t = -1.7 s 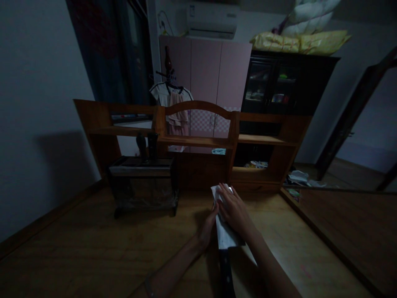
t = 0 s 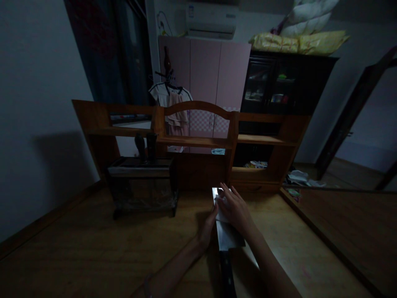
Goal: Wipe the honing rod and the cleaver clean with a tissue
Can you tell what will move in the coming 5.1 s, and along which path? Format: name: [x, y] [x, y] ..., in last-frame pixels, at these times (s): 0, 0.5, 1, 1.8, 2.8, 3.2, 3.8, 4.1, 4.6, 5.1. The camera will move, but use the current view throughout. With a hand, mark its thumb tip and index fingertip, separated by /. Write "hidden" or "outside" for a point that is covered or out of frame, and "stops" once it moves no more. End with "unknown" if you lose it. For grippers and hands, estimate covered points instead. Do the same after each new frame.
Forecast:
steel cleaver with black handle: [226, 240] [226, 241] [226, 241] [225, 239] [225, 239] [225, 238] [221, 235] [223, 235] [222, 235] [219, 230]
white tissue: [222, 204] [220, 203] [222, 204] [220, 204] [219, 203] [220, 200] [211, 200] [220, 200] [219, 201] [213, 207]
left hand: [217, 205]/[224, 201] [218, 205]/[226, 202] [217, 206]/[225, 201] [218, 204]/[226, 202] [215, 203]/[225, 201] [212, 202]/[224, 198] [209, 201]/[222, 200] [209, 200]/[221, 195] [210, 200]/[220, 196] [207, 198]/[219, 196]
right hand: [222, 201]/[219, 186] [221, 202]/[215, 192] [221, 201]/[217, 189] [221, 202]/[215, 190] [220, 203]/[215, 189] [218, 204]/[218, 187] [210, 211]/[209, 192] [218, 203]/[217, 187] [217, 205]/[217, 188] [214, 207]/[207, 196]

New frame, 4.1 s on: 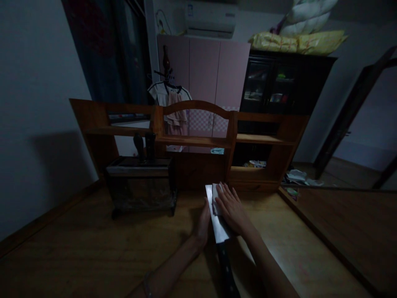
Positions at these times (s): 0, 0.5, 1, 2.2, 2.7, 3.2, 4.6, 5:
white tissue: [219, 199] [218, 200] [212, 206] [218, 202] [217, 202] [216, 203] [213, 206] [212, 205]
left hand: [208, 199]/[219, 195] [209, 199]/[219, 195] [206, 197]/[218, 195] [211, 201]/[212, 194] [217, 208]/[212, 194] [216, 206]/[211, 194] [209, 198]/[213, 193] [206, 198]/[216, 194]
right hand: [217, 202]/[216, 186] [216, 204]/[215, 187] [213, 206]/[206, 195] [220, 200]/[216, 187] unknown

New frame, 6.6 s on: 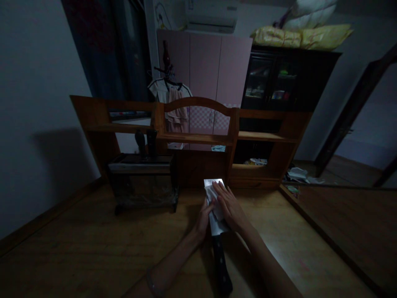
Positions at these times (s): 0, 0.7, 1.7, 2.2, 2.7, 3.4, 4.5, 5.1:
left hand: [215, 199]/[213, 190] [214, 199]/[213, 190] [213, 197]/[213, 189] [207, 195]/[219, 193] [210, 197]/[215, 193] [208, 194]/[220, 194] stops

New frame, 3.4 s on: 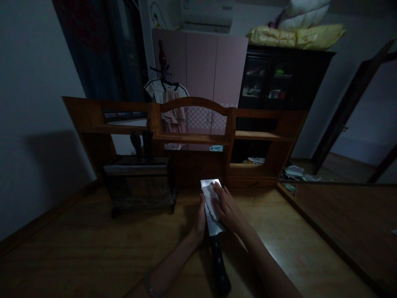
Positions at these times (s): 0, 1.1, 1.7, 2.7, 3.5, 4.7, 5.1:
right hand: [216, 201]/[213, 185] [214, 202]/[209, 187] [215, 202]/[209, 187] [210, 204]/[204, 190] [208, 206]/[203, 190] [222, 194]/[220, 188] [218, 195]/[219, 189]

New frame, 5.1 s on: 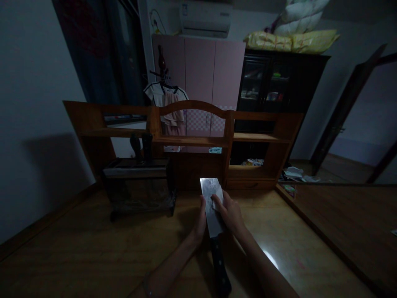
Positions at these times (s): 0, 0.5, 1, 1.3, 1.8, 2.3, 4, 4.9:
steel cleaver with black handle: [216, 225] [216, 225] [217, 225] [217, 225] [217, 225] [217, 225] [217, 225] [228, 232]
white tissue: [218, 199] [223, 198] [224, 198] [224, 197] [224, 198] [225, 196] [223, 200] [235, 194]
left hand: [206, 197]/[221, 199] [205, 197]/[221, 198] [205, 197]/[220, 198] [205, 197]/[221, 198] [204, 197]/[220, 198] [205, 196]/[221, 198] [205, 197]/[222, 199] [222, 203]/[228, 200]
right hand: [217, 197]/[218, 191] [223, 193]/[221, 202] [226, 192]/[225, 203] [227, 191]/[224, 203] [228, 195]/[223, 199] [227, 190]/[221, 195] [221, 194]/[218, 198] [234, 187]/[232, 191]

